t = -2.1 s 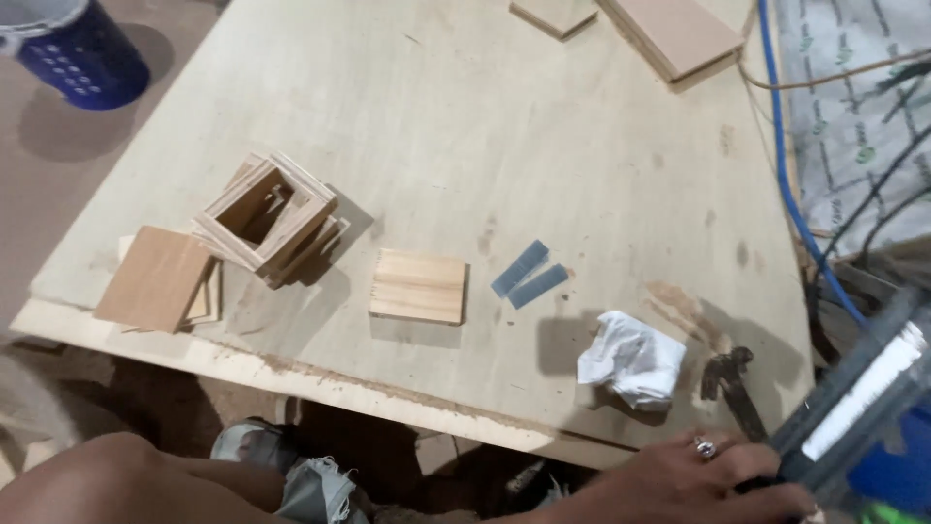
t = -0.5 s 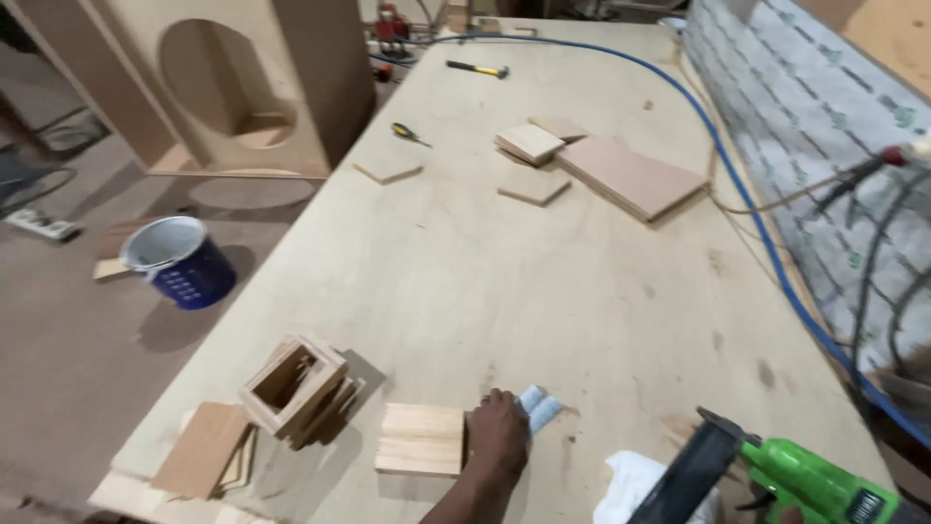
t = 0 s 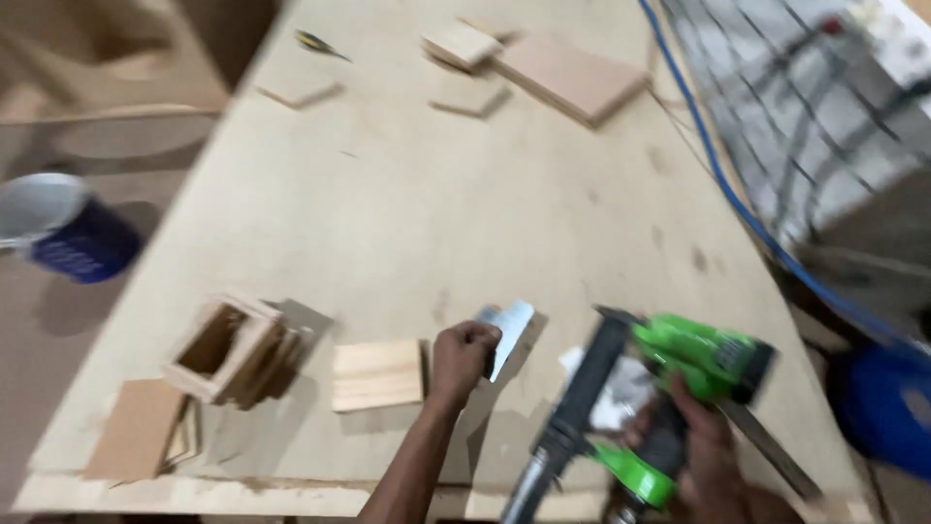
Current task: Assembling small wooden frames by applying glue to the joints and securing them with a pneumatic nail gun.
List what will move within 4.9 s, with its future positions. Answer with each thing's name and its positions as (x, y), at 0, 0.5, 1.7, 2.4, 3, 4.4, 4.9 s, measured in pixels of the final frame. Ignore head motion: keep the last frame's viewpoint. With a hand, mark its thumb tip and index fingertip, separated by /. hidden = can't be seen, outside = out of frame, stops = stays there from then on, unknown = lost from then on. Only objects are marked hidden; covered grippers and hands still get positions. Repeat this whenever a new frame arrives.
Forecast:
green pneumatic nail gun: (662, 400) (625, 401) (612, 404) (606, 407) (609, 410) (596, 404) (585, 423)
left hand: (496, 335)/(496, 335) (545, 371)/(538, 384) (557, 380)/(542, 394) (549, 393)/(537, 352) (537, 395)/(520, 407) outside/(494, 499) outside
right hand: (677, 373)/(650, 417) (627, 369)/(605, 423) (609, 372)/(595, 423) (615, 377)/(595, 438) (607, 380)/(596, 435) (624, 369)/(585, 391) (607, 389)/(590, 422)

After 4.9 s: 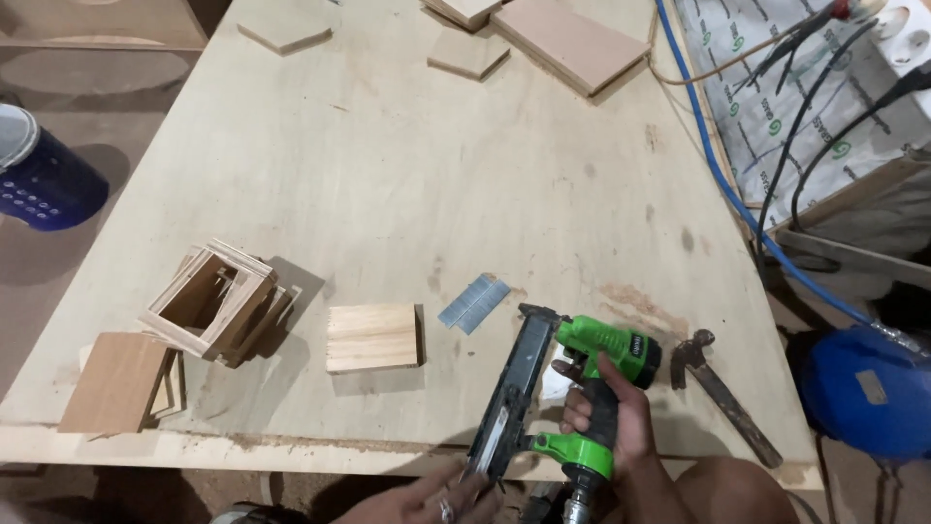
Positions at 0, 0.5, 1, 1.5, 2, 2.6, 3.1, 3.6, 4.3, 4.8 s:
green pneumatic nail gun: (579, 387) (537, 405) (494, 423) (496, 421) (496, 411) (475, 294) (440, 320) (439, 317) (424, 356) (433, 337)
small wooden box with pale top panel: (372, 338) (372, 338) (372, 338) (372, 338) (372, 338) (389, 336) (392, 363) stops
left hand: outside/(507, 506) outside/(527, 464) (476, 500)/(475, 502) outside (494, 506)/(500, 473) (390, 380)/(395, 318) (376, 398)/(399, 337) stops
right hand: (599, 357)/(582, 388) (540, 393)/(533, 415) (509, 503)/(496, 491) (488, 509)/(484, 491) (517, 397)/(502, 422) (494, 340)/(509, 336) (452, 358)/(472, 352) (454, 351)/(474, 353) (428, 396)/(452, 379) (438, 385)/(461, 374)

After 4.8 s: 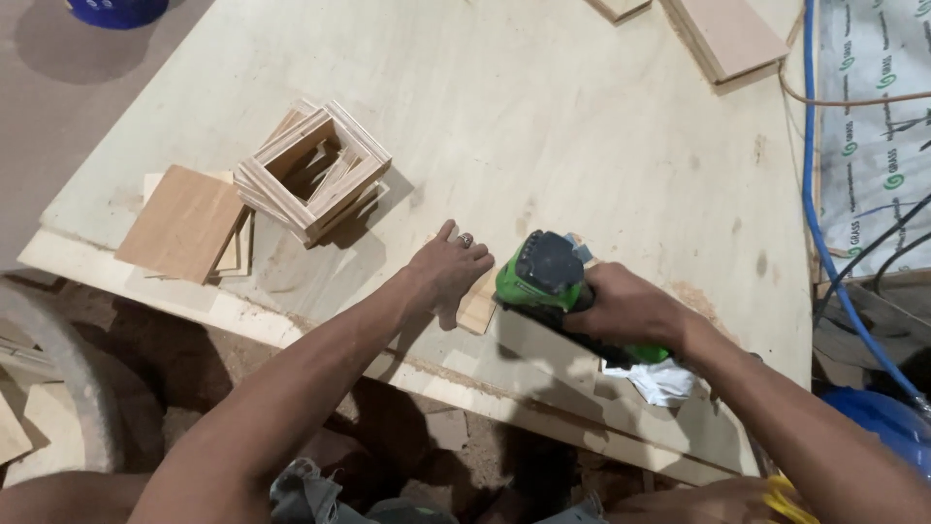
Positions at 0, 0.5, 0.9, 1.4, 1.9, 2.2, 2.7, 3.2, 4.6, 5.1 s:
green pneumatic nail gun: (553, 284) (550, 279) (595, 283) (562, 281) (557, 280) (548, 281) (549, 288) (534, 306) (658, 282) (615, 298)
small wooden box with pale top panel: (474, 298) (473, 299) (465, 292) (467, 289) (466, 287) (464, 289) (465, 287) (464, 289) (458, 300) (490, 254)
left hand: (444, 325)/(484, 268) (444, 325)/(486, 267) (486, 264)/(440, 225) (460, 259)/(435, 268) (459, 258)/(436, 268) (459, 258)/(437, 269) (459, 256)/(436, 268) (460, 257)/(435, 267) (423, 261)/(428, 251) (502, 335)/(447, 235)
right hand: (552, 334)/(567, 329) (556, 319)/(577, 329) (574, 323)/(598, 334) (544, 309)/(575, 332) (540, 311)/(577, 335) (536, 313)/(563, 337) (530, 327)/(565, 345) (522, 339)/(552, 360) (624, 299)/(657, 345) (586, 323)/(622, 360)

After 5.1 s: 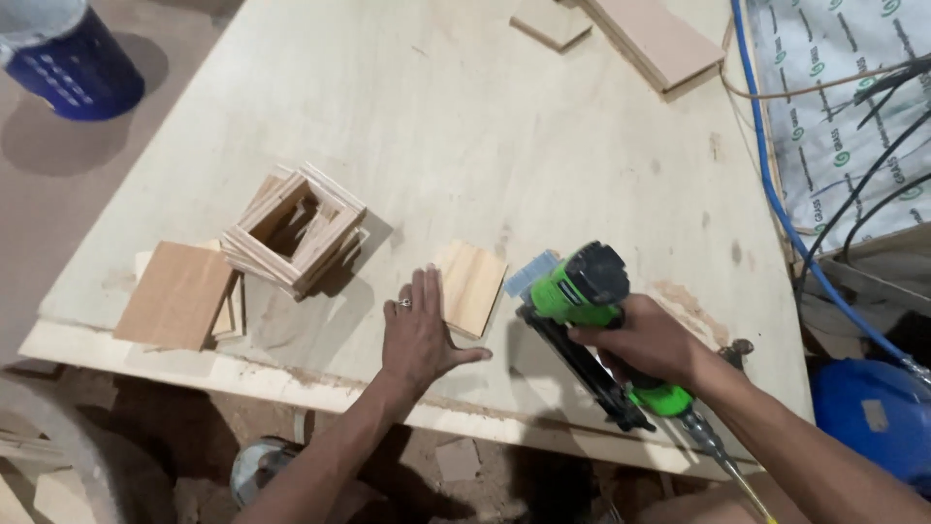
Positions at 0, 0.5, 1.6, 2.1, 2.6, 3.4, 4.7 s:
green pneumatic nail gun: (589, 313) (538, 308) (556, 286) (610, 274) (636, 351) (625, 365) (544, 401)
small wooden box with pale top panel: (468, 288) (474, 296) (475, 295) (485, 292) (525, 103) outside hidden
open plywood frame: (295, 223) (295, 223) (295, 223) (295, 223) (295, 223) (295, 223) (443, 293)
white plastic glue bag: (605, 392) (605, 392) (605, 392) (605, 392) (605, 392) (605, 392) (708, 356)
left hand: (494, 362)/(430, 274) (489, 348)/(438, 289) (488, 350)/(441, 288) (494, 344)/(435, 284) (414, 267)/(405, 338) (397, 318)/(388, 293) (400, 310)/(423, 284)
right hand: (566, 340)/(604, 371) (527, 336)/(559, 350) (540, 308)/(575, 331) (587, 290)/(615, 318) (634, 350)/(643, 373) (608, 386)/(595, 370) (638, 397)/(603, 333)

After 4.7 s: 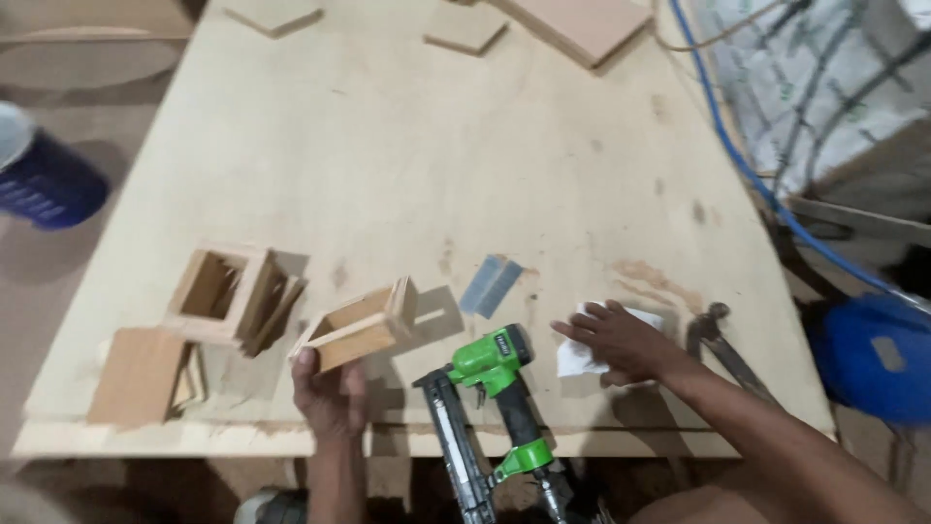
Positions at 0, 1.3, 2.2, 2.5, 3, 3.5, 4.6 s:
open plywood frame: (354, 326) (326, 418) (328, 358) (328, 358) (307, 360) (304, 334) (359, 386)
white plastic glue bag: (599, 341) (477, 491) (592, 318) (598, 345) (603, 325) (579, 324) (558, 370)
left hand: (304, 353)/(332, 321) (216, 409)/(291, 332) (324, 332)/(256, 315) (353, 384)/(293, 406) (343, 378)/(256, 389) (271, 340)/(311, 365) (297, 364)/(362, 377)
right hand: (607, 381)/(555, 325) (417, 504)/(448, 442) (554, 314)/(594, 289) (574, 361)/(566, 315) (585, 300)/(579, 306) (571, 284)/(572, 290) (504, 421)/(508, 424)

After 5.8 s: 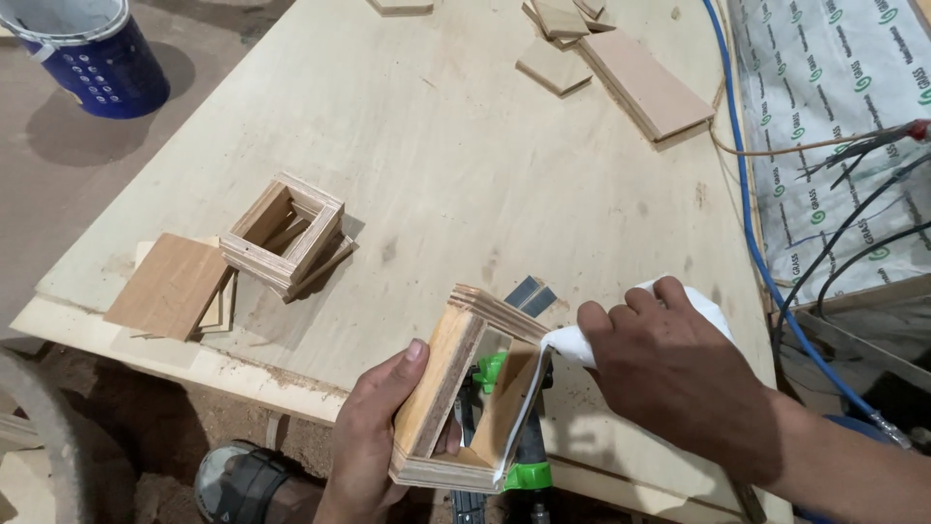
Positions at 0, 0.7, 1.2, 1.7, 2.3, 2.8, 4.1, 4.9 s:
green pneumatic nail gun: (509, 437) (509, 437) (509, 437) (509, 437) (509, 437) (509, 437) (509, 437) (571, 398)
open plywood frame: (470, 390) (493, 385) (464, 317) (450, 333) (446, 326) (448, 330) (411, 287) (411, 287)
white plastic glue bag: (655, 327) (634, 318) (556, 415) (560, 425) (589, 436) (600, 397) (670, 353) (670, 353)
thin brown plywood panel: (167, 285) (167, 285) (167, 285) (167, 285) (167, 285) (167, 285) (191, 268) (372, 358)
left hand: (419, 343)/(457, 379) (460, 369)/(475, 403) (485, 392)/(493, 355) (489, 397)/(492, 357) (472, 403)/(484, 375) (457, 411)/(460, 373) (245, 305)/(128, 244) (306, 350)/(408, 331)
right hand: (598, 340)/(609, 344) (583, 338)/(600, 338) (522, 415)/(544, 399) (536, 417)/(536, 395) (558, 417)/(549, 385) (590, 361)/(574, 342) (587, 368)/(596, 370) (571, 457)/(590, 462)

